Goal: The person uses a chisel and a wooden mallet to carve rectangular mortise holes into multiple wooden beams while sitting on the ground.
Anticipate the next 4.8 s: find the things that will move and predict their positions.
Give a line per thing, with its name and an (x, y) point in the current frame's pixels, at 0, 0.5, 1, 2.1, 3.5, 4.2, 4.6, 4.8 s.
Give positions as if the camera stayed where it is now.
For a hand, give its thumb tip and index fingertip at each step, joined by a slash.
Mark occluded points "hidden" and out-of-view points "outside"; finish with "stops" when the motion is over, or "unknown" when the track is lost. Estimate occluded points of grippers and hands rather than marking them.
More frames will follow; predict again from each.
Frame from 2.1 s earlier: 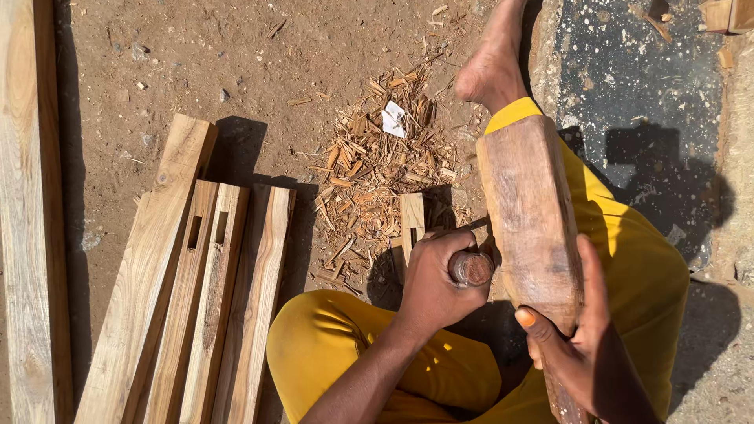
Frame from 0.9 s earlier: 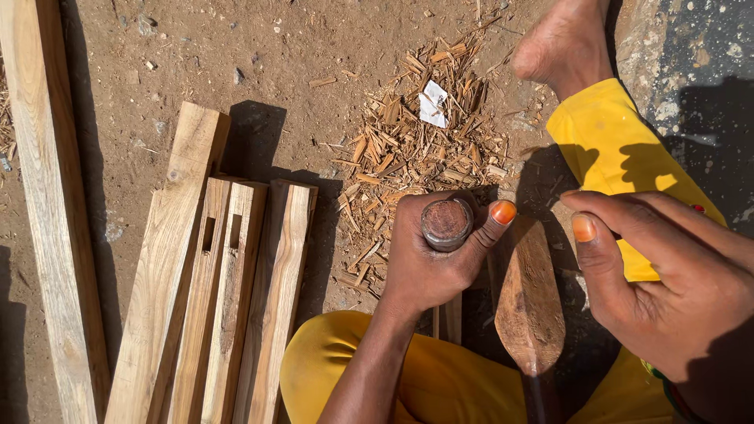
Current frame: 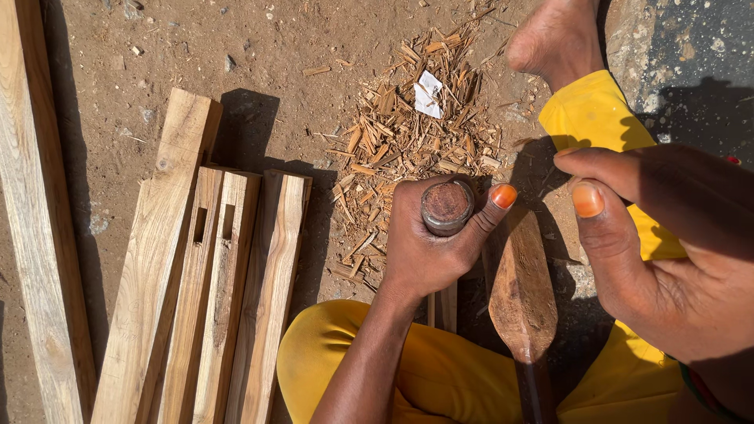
wooden mallet with dark handle: (524, 306) (524, 306) (524, 306) (524, 306) (524, 306) (524, 306) (508, 308) (509, 299)
chisel with dark metal-ringed handle: (447, 207) (485, 228) (483, 264) (451, 248) hidden (497, 310) (476, 269) (410, 284)
left hand: (507, 194)/(466, 238) (531, 224)/(500, 244) (538, 265)/(517, 241) (506, 238)/(478, 263) (542, 302)/(527, 260) (526, 313)/(515, 297) (529, 266)/(494, 288) (485, 260)/(443, 281)
right hand: (570, 183)/(571, 149) (536, 180)/(529, 145) (463, 261)/(491, 255) (675, 265)/(592, 217) (453, 276)/(461, 277) (560, 277)/(539, 261) (487, 338)/(518, 305) (494, 327)/(535, 287)

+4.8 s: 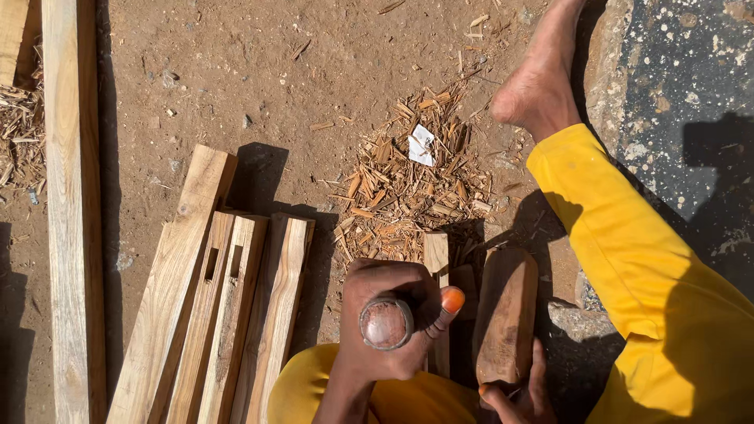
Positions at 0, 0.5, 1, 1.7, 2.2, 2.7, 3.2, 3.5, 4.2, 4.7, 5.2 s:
wooden mallet with dark handle: (504, 339) (532, 327) (512, 331) (500, 352) stops
chisel with dark metal-ringed handle: (386, 322) (372, 302) (359, 315) (340, 283) (337, 292) (432, 293) (663, 333) outside hidden hidden hidden
left hand: (454, 300)/(418, 319) (424, 281)/(403, 291) (412, 276)/(402, 305) (338, 238)/(354, 268) (367, 252)/(378, 283) (489, 287)/(449, 316) outside (599, 402)/(594, 355) (481, 271)/(478, 266) (450, 252)/(449, 252) (458, 263)/(457, 259)
right hand: (493, 369)/(532, 328) (492, 377)/(532, 338) (500, 375)/(549, 334) (495, 94)/(525, 72) (497, 119)/(520, 116) (532, 361)/(524, 347) (695, 323)/(642, 303) (746, 304)/(728, 301) (524, 71)/(534, 57) (510, 60)/(524, 28) (515, 82)/(535, 28)

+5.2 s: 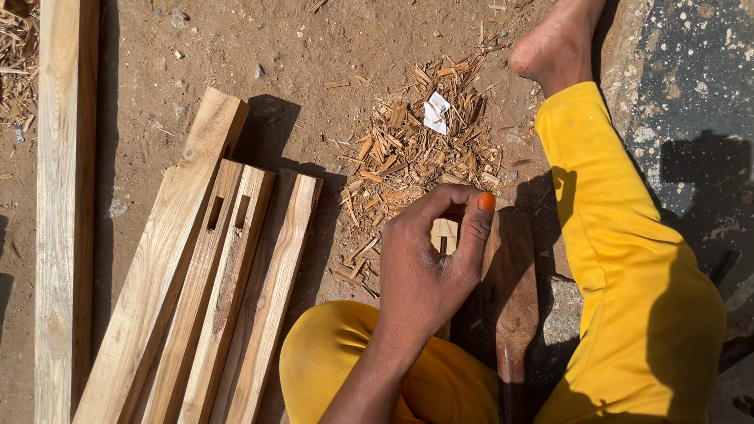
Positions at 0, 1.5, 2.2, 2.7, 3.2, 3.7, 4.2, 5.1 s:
chisel with light wooden handle: hidden (514, 233) (519, 241) (525, 246) (523, 264) (534, 269) (519, 267) (494, 263)
left hand: (490, 206)/(486, 207) (550, 247)/(552, 238) (544, 254)/(545, 252) (544, 263)/(549, 251) (529, 288)/(541, 254) (544, 289)/(554, 266) (538, 300)/(550, 264) (499, 288)/(518, 251)
right hand: (538, 55)/(564, 0) (606, 250)/(595, 225) (601, 251)/(588, 228) (612, 236)/(600, 224) (527, 227)/(479, 211) (571, 212)/(510, 205) (468, 234)/(448, 228) (482, 258)/(462, 241)

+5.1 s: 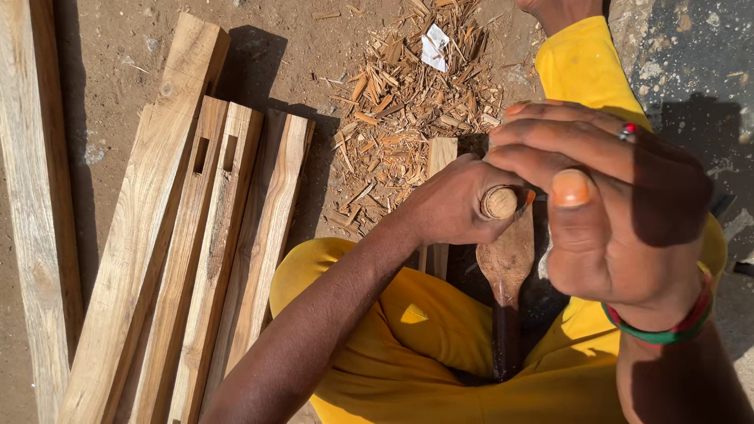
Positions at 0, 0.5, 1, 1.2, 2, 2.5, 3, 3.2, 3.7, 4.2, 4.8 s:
chisel with light wooden handle: (496, 203) (482, 193) (465, 182) (457, 177) hidden hidden hidden hidden hidden (402, 151) hidden
left hand: (500, 227)/(521, 189) (506, 224)/(512, 182) (496, 188)/(491, 165) (510, 185)/(486, 190) (516, 229)/(524, 199) (513, 229)/(527, 192) (496, 228)/(507, 200) (495, 220)/(505, 180) (474, 215)/(485, 194) (463, 129)/(437, 165) (514, 218)/(504, 197)
right hand: (499, 171)/(473, 163) (441, 175)/(456, 174) (467, 154)/(452, 146) (594, 145)/(539, 138) (477, 158)/(451, 141) (504, 165)/(472, 158) (445, 165)/(429, 170) (496, 183)/(471, 175) (403, 181)/(400, 171) (711, 101)/(601, 114) (571, 223)/(510, 182)

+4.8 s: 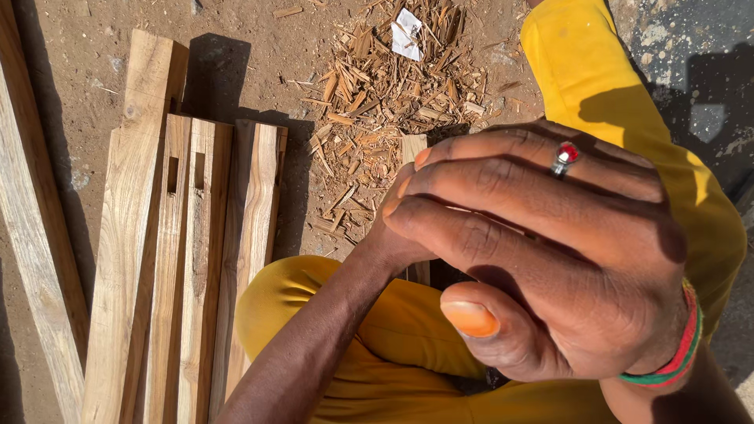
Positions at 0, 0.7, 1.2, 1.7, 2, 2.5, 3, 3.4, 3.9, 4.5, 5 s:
chisel with light wooden handle: hidden hidden hidden hidden hidden (402, 201) (395, 194) (388, 189) (380, 182) hidden hidden
left hand: (486, 223)/(478, 199) (444, 200)/(459, 173) (444, 208)/(455, 175) (437, 201)/(447, 165) (427, 198)/(443, 160) (447, 187)/(428, 195) (453, 217)/(462, 185) (453, 180)/(450, 162) (443, 151)/(419, 187) (478, 229)/(469, 213) (438, 208)/(441, 179)
right hand: (453, 286)/(428, 214) (381, 236)/(369, 203) (404, 256)/(384, 203) (330, 206)/(344, 180) (329, 223)/(326, 180) (466, 230)/(436, 176) (354, 240)/(344, 191) (392, 183)/(389, 152) (594, 123)/(560, 113) (497, 281)/(454, 226) (355, 207)/(346, 180)

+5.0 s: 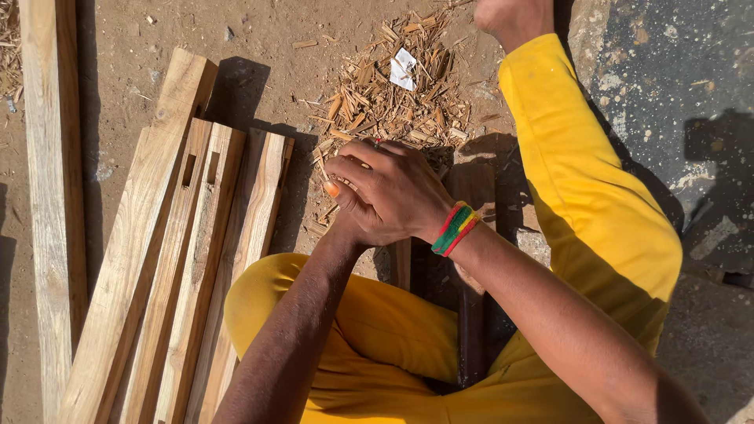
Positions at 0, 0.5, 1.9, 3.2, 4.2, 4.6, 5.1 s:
chisel with light wooden handle: hidden (370, 174) (422, 216) hidden (408, 189) (342, 163) (429, 222)
left hand: (418, 207)/(423, 184) (422, 155)/(403, 168) (443, 216)/(445, 195) (380, 168)/(400, 150) (423, 194)/(419, 173) (388, 128)/(372, 165) (446, 222)/(451, 201)
right hand: (345, 192)/(339, 172) (533, 109)/(502, 119) (467, 126)/(459, 129) (340, 226)/(329, 186) (401, 177)/(387, 150) (472, 125)/(470, 126) (468, 132)/(467, 127)

